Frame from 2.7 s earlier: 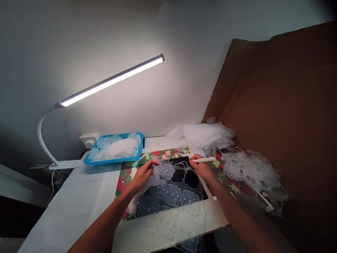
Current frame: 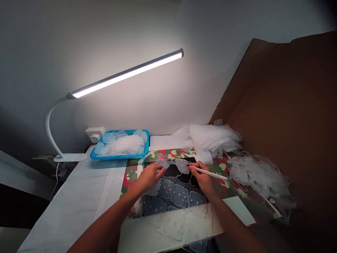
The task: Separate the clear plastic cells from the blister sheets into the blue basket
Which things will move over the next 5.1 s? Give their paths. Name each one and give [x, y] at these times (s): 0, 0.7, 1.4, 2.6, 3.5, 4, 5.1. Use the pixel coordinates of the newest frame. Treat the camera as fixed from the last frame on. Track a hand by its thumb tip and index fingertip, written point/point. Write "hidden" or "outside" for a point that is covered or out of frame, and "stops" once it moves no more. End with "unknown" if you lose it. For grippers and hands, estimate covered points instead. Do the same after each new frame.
white craft knife: [210, 174] [189, 159] [174, 166] [200, 163] [177, 153] [196, 155] [201, 161]
clear plastic blister sheet: [175, 200] [177, 201] [166, 196] [172, 196] [173, 196] [174, 197] [179, 198]
stack of clear plastic cells: [154, 187] [162, 182] [142, 191] [144, 188] [155, 181] [155, 181] [158, 181]
left hand: [166, 169]/[166, 174] [171, 169]/[172, 171] [150, 174]/[154, 167] [151, 175]/[158, 169] [161, 168]/[161, 171] [157, 167]/[158, 170] [160, 165]/[160, 168]
right hand: [191, 166]/[192, 171] [176, 162]/[182, 165] [164, 167]/[166, 170] [184, 158]/[186, 163] [168, 158]/[173, 160] [181, 153]/[183, 158] [186, 158]/[188, 161]

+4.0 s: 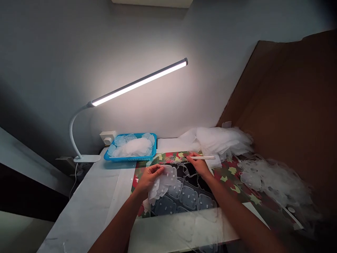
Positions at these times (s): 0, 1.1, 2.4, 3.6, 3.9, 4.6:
white craft knife: [202, 157] [208, 164] [200, 149] [216, 196] [239, 189] [219, 169]
clear plastic blister sheet: [182, 200] [186, 201] [183, 185] [176, 186] [180, 186] [177, 184]
stack of clear plastic cells: [163, 182] [165, 183] [162, 184] hidden hidden [196, 184]
left hand: [164, 168]/[165, 171] [167, 167]/[167, 170] [173, 166]/[176, 164] [183, 206]/[193, 195] [191, 178]/[194, 181] [198, 180]/[198, 182]
right hand: [187, 156]/[190, 160] [192, 160]/[195, 164] [191, 147]/[193, 149] [203, 179]/[200, 179] [217, 177]/[220, 185] [202, 172]/[207, 176]

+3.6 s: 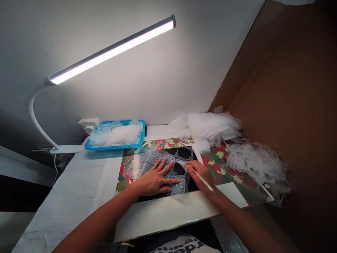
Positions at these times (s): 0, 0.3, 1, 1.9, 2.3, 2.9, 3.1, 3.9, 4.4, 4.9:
white craft knife: [202, 179] [223, 173] [206, 155] [218, 182] [213, 188] [187, 168] [184, 168] [216, 160] [197, 152] [196, 149]
clear plastic blister sheet: [163, 172] [167, 173] [165, 170] [166, 171] [166, 171] [166, 171] [166, 171] [167, 170] [168, 172] [172, 172]
stack of clear plastic cells: hidden hidden [183, 169] [177, 160] [176, 161] hidden hidden hidden [171, 167] [164, 172]
left hand: [170, 190]/[179, 180] [178, 164]/[181, 167] [186, 165]/[185, 167] [184, 165]/[177, 152] [185, 167]/[175, 155] [164, 181]/[169, 171] [164, 182]/[169, 172] [165, 179]/[169, 172] [172, 163]/[171, 164] [159, 165]/[166, 165]
right hand: [190, 165]/[188, 165] [203, 162]/[205, 169] [189, 158]/[194, 162] [192, 171]/[193, 177] [188, 171]/[188, 177] [175, 169]/[176, 172] [172, 170]/[173, 172] [196, 154]/[197, 157] [180, 156]/[185, 159] [184, 152]/[187, 154]

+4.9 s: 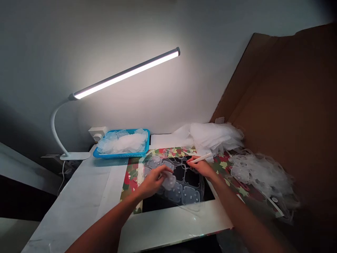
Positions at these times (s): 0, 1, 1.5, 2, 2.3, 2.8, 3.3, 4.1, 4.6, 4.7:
white craft knife: [200, 159] [173, 181] [201, 168] [184, 157] [186, 155] [215, 204] [172, 168] [170, 171] [198, 158] [194, 164]
clear plastic blister sheet: [176, 181] [167, 178] [171, 184] [174, 186] [175, 185] [174, 182] stops
stack of clear plastic cells: [168, 181] [156, 179] [150, 178] [163, 177] [163, 177] [147, 186] hidden hidden hidden hidden
left hand: [164, 173]/[171, 174] [157, 188]/[161, 180] [163, 163]/[160, 172] [164, 170]/[166, 168] [162, 171]/[163, 173] [152, 178]/[144, 182] [146, 188]/[158, 173] [146, 185]/[154, 173] [144, 181]/[154, 173] [151, 169]/[154, 168]
right hand: [188, 162]/[191, 164] [163, 176]/[163, 180] [185, 163]/[186, 167] [171, 163]/[175, 166] [176, 158]/[181, 161] [199, 187]/[200, 190] [161, 170]/[163, 172] [158, 172]/[159, 175] [182, 154]/[184, 158] [177, 160]/[179, 164]

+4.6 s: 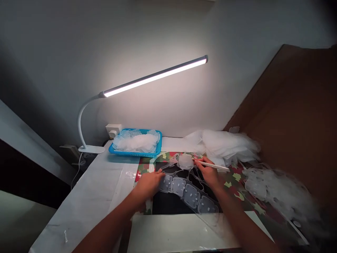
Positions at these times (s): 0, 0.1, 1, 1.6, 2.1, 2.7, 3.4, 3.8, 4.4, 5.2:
white craft knife: [213, 166] [209, 172] [191, 156] [200, 181] [199, 192] [195, 183] [213, 190] [214, 172] [218, 206] [208, 217]
clear plastic blister sheet: [185, 187] [184, 186] [184, 185] [188, 180] [188, 180] [188, 180] [194, 188] [194, 182] [186, 177] [186, 177]
stack of clear plastic cells: hidden hidden [165, 173] [169, 174] [171, 176] [139, 138] hidden hidden hidden hidden
left hand: [156, 182]/[165, 175] [163, 171]/[166, 170] [166, 166]/[165, 169] [168, 167]/[164, 170] [170, 170]/[166, 174] [149, 127]/[144, 130] [170, 167]/[172, 164] [174, 169]/[179, 168] [186, 208]/[196, 199] [183, 206]/[195, 200]
right hand: [196, 159]/[197, 164] [192, 165]/[192, 169] [178, 158]/[184, 160] [185, 167]/[178, 172] [181, 174]/[180, 180] [183, 169]/[183, 175] [209, 180]/[212, 180] [210, 164]/[215, 168] [200, 198]/[200, 201] [199, 198]/[195, 199]

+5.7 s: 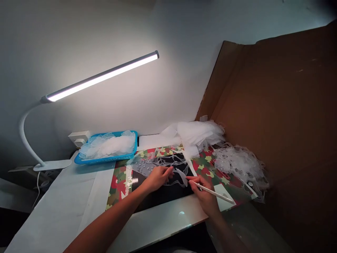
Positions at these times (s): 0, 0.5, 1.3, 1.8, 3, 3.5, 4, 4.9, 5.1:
white craft knife: [212, 192] [199, 166] [213, 172] [206, 184] [183, 183] [206, 174] [212, 178] [197, 162] [200, 164]
clear plastic blister sheet: [161, 168] [160, 167] [161, 165] [159, 167] [159, 167] [159, 167] [164, 167] [166, 165] [167, 165]
small bunch of clear plastic cells: [182, 176] [179, 182] [172, 172] [171, 172] hidden hidden [165, 173] [170, 183] [164, 177]
left hand: [174, 171]/[174, 178] [178, 177]/[178, 179] [168, 166]/[168, 159] [161, 161]/[170, 160] [161, 194]/[166, 183] [159, 194]/[166, 184] [172, 162]/[172, 173] [169, 177]/[172, 174] [160, 170]/[162, 168]
right hand: [191, 181]/[191, 187] [184, 170]/[187, 174] [194, 168]/[195, 172] [185, 180]/[186, 184] [171, 182]/[172, 185] [190, 166]/[191, 171] [191, 172]/[192, 177] [184, 166]/[189, 169] [187, 168]/[191, 171]

